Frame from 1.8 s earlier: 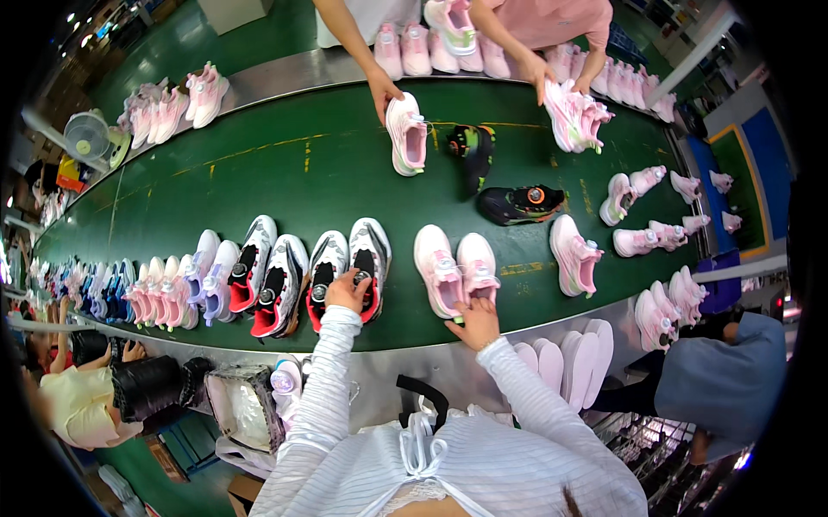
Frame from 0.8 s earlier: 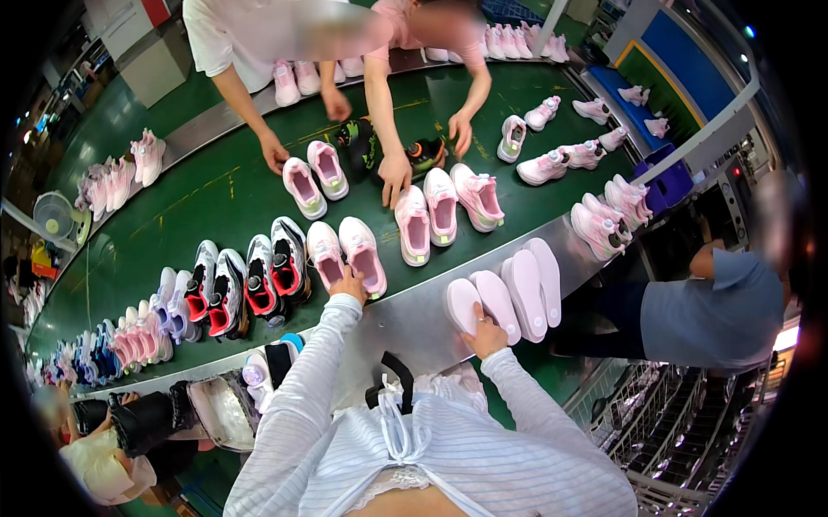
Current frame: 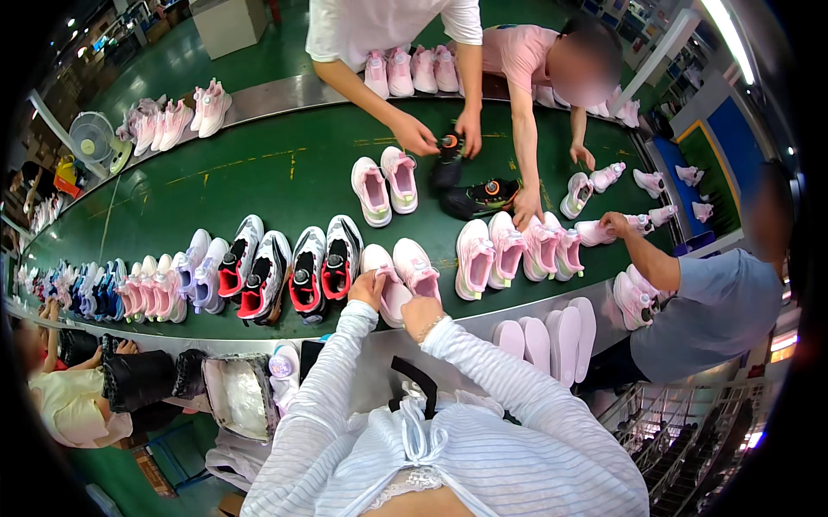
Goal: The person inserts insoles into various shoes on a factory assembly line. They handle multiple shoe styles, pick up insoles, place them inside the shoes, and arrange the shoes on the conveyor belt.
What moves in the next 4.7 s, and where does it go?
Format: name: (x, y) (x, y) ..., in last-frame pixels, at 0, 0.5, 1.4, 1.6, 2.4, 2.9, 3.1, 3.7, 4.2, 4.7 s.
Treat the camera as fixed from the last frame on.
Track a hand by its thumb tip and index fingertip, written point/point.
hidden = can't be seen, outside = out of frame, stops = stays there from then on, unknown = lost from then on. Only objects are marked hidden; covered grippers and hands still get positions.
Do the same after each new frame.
pink sneaker: (371, 190) (371, 190) (371, 190) (371, 190) (446, 243) (455, 263) stops
pink sneaker: (400, 180) (400, 180) (400, 180) (400, 180) (479, 226) (485, 247) stops
pale pink insole: hidden hidden hidden hidden hidden (542, 334) (539, 331) (550, 333) (429, 292) hidden
left hand: (384, 276)/(380, 271) (381, 281)/(380, 278) (388, 296)/(379, 290) (390, 303)/(381, 297) (390, 290)/(381, 286) (417, 316)/(410, 306) (419, 310)/(412, 302) (414, 299)/(397, 279) (408, 268)/(405, 267) (393, 279)/(395, 269)
right hand: (407, 317)/(411, 314) (379, 290)/(384, 288) (455, 308)/(461, 291) (421, 265)/(420, 249) (457, 287)/(462, 274) (539, 355)/(557, 332) (533, 353)/(554, 334) (543, 354)/(566, 331) (433, 300)/(435, 303) (407, 292)/(414, 292)

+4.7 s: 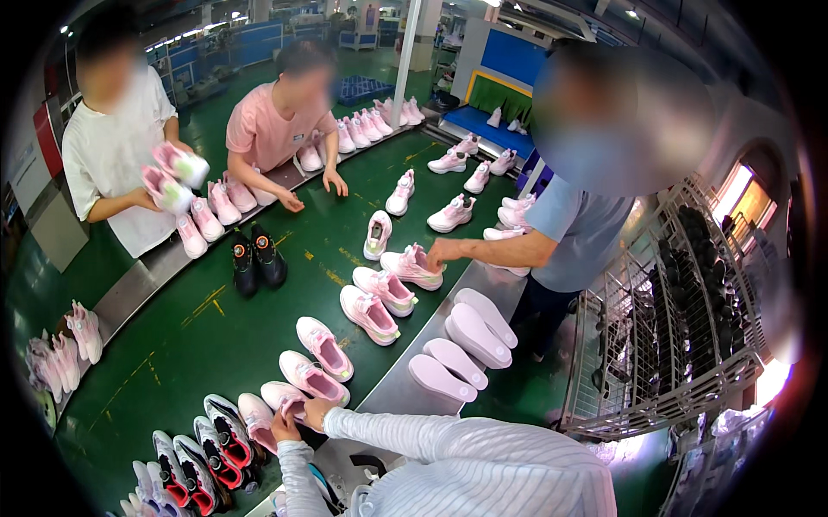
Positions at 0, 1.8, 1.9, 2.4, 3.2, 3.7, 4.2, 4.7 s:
pink sneaker: (286, 401) (291, 415) (291, 413) (278, 419) stops
pink sneaker: (313, 377) (349, 341) (361, 329) (328, 332) stops
pink sneaker: (325, 348) (354, 311) (364, 298) (352, 311) stops
pink sneaker: hidden hidden hidden (395, 239) (326, 323) (299, 387) (306, 390) (306, 388)
pink sneaker: hidden hidden hidden (411, 223) (331, 294) (324, 365) stops
pale pink insole: hidden hidden hidden (446, 381) (438, 365) (433, 355) (441, 354) (329, 394)
left hand: (288, 415)/(283, 406) (325, 439)/(313, 434) (323, 439)/(314, 434) (308, 455)/(300, 449) (303, 437)/(290, 432) (332, 415)/(321, 407) (306, 391)/(291, 387) (302, 380)/(301, 395)
right hand: (303, 419)/(310, 414) (373, 337)/(375, 328) (385, 324)/(387, 313) (410, 231)/(426, 226) (363, 279)/(339, 285) (420, 361)/(422, 332) (457, 373)/(451, 342) (347, 394)/(351, 393)

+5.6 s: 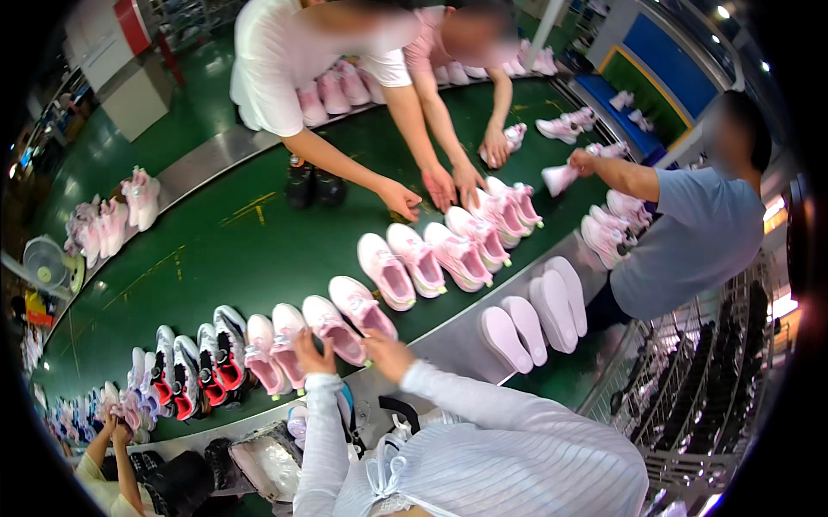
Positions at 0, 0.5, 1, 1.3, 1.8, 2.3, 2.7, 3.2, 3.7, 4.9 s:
pink sneaker: (386, 270) (386, 270) (386, 270) (386, 270) (386, 270) (386, 270) (386, 270) (386, 270) (386, 270) (368, 274)
pink sneaker: (415, 258) (415, 258) (415, 258) (415, 258) (415, 258) (415, 258) (415, 258) (415, 258) (415, 258) (399, 264)
pink sneaker: (334, 330) (314, 330) (320, 316) (309, 321) stops
pink sneaker: (362, 309) (362, 309) (362, 309) (352, 314) (350, 312) (348, 305) (347, 304) (346, 316) stops
pair of black sneakers with orange dials: (314, 184) (314, 184) (314, 184) (314, 184) (314, 184) (314, 184) (314, 184) (314, 184) (305, 192) (482, 270)
pale pink insole: (525, 328) (518, 318) (417, 332) (394, 335) (364, 329) hidden hidden hidden hidden hidden
left hand: (324, 343)/(310, 333) (329, 331)/(316, 326) (340, 335)/(336, 327) (355, 321)/(341, 301) (349, 312)/(338, 298) (342, 321)/(335, 305) (349, 323)/(341, 309) (365, 343)/(354, 331) (383, 338)/(379, 331) (410, 300)/(397, 289)
right hand: (371, 351)/(363, 339) (522, 347)/(538, 316) (433, 345)/(432, 341) (393, 327)/(392, 332) (372, 332)/(377, 331) (345, 322)/(348, 317) (348, 322)/(349, 314) (361, 297)/(363, 292) (304, 183)/(304, 167) (505, 275)/(500, 274)

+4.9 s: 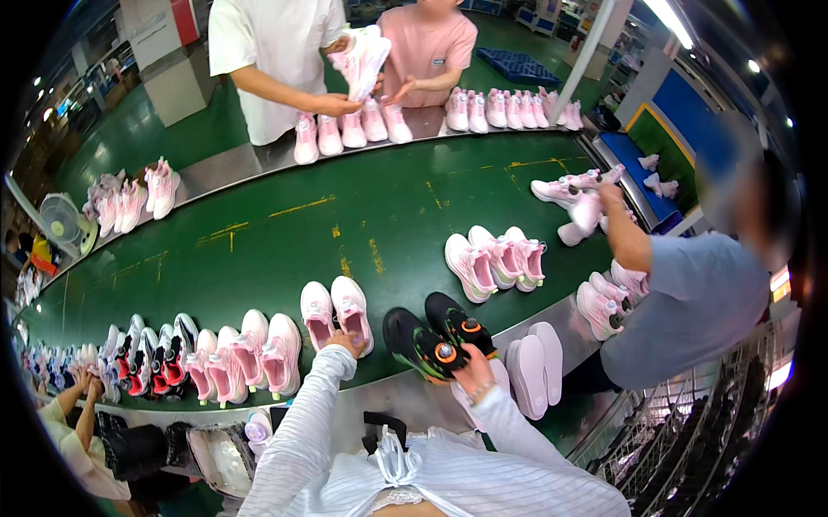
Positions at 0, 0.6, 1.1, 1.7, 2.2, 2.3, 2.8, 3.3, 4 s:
pink sneaker: (318, 315) (322, 328) (322, 328) (322, 328) (320, 325) (315, 329) (342, 333) (342, 333) (336, 328)
pair of black sneakers with orange dials: (437, 336) (419, 304) stops
pale pink insole: (474, 399) (474, 399) (474, 399) (474, 399) (479, 392) (480, 391) (489, 382) (361, 350) hidden
left hand: (363, 350)/(354, 336) (397, 334)/(390, 310) (406, 301)/(403, 292) (399, 323)/(384, 307) (344, 371)/(337, 347) (337, 376)/(336, 347) (357, 355)/(354, 347) (341, 329)/(338, 334) (336, 337)/(332, 335)
right hand: (464, 345)/(460, 343) (453, 320)/(452, 308) (440, 307)/(435, 297) (444, 298)/(444, 291) (458, 355)/(468, 335) (477, 371)/(490, 348) (494, 406)/(505, 378) (376, 361)/(380, 360) (333, 337)/(335, 333)

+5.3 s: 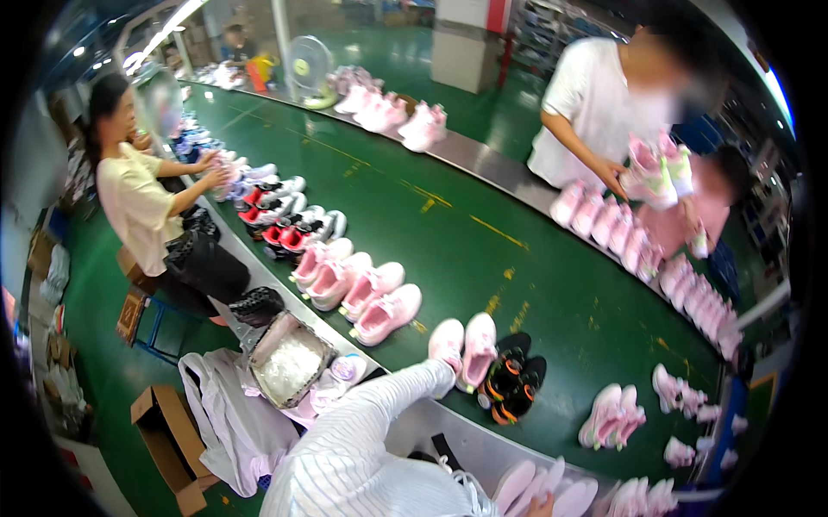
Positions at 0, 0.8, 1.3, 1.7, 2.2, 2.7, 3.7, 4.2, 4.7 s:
pink sneaker: (445, 345) (429, 325) stops
pink sneaker: (477, 350) (473, 350) (474, 340) (472, 340) (474, 341) (465, 350) (474, 339) (458, 342) (458, 342)
pale pink insole: (543, 489) (480, 383) hidden hidden hidden hidden hidden hidden hidden
pale pink insole: hidden hidden (528, 476) (528, 476) (528, 476) (529, 483) (555, 455) (542, 410) hidden
left hand: (442, 377)/(448, 367) (473, 347)/(472, 336) (458, 359)/(466, 343) (458, 357)/(466, 346) (458, 358)/(464, 347) (448, 368)/(452, 358) (464, 374)/(467, 366) (544, 395)/(543, 381) (520, 397)/(534, 382)
right hand: (537, 490)/(547, 483) (474, 381)/(473, 382) (458, 362)/(459, 364) (457, 358)/(460, 355) (456, 361)/(460, 357) (532, 489)/(537, 485) (533, 481)/(542, 475) (529, 416)/(529, 419) (522, 397)/(523, 392)

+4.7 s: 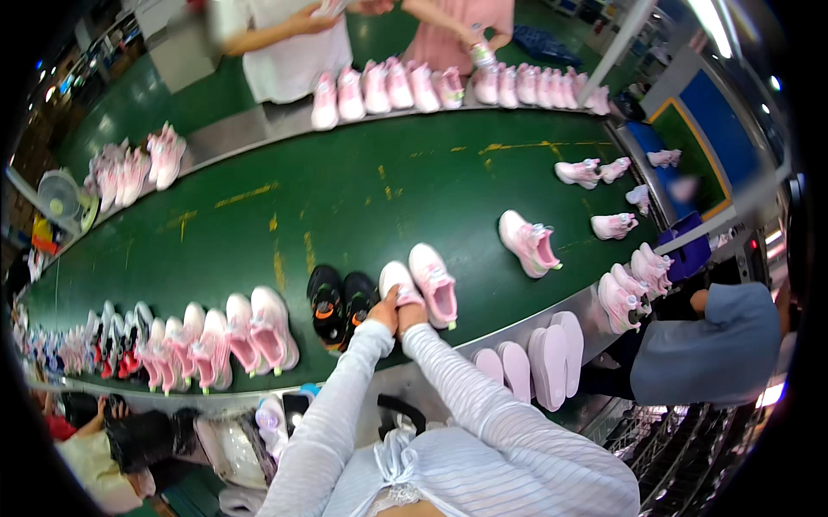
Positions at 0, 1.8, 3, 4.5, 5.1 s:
pink sneaker: (400, 288) (383, 298) (371, 300) stops
pink sneaker: (433, 284) (433, 284) (405, 289) (411, 293) (406, 308)
pale pink insole: (515, 370) (511, 360) (412, 300) hidden hidden
left hand: (390, 310)/(391, 286) (381, 298)/(379, 291) (285, 368)/(279, 361) (397, 312)/(395, 289) (408, 334)/(403, 329)
right hand: (394, 307)/(394, 300) (509, 385)/(527, 366) (413, 294)/(417, 297) (402, 319)/(402, 317) (483, 324)/(476, 307)

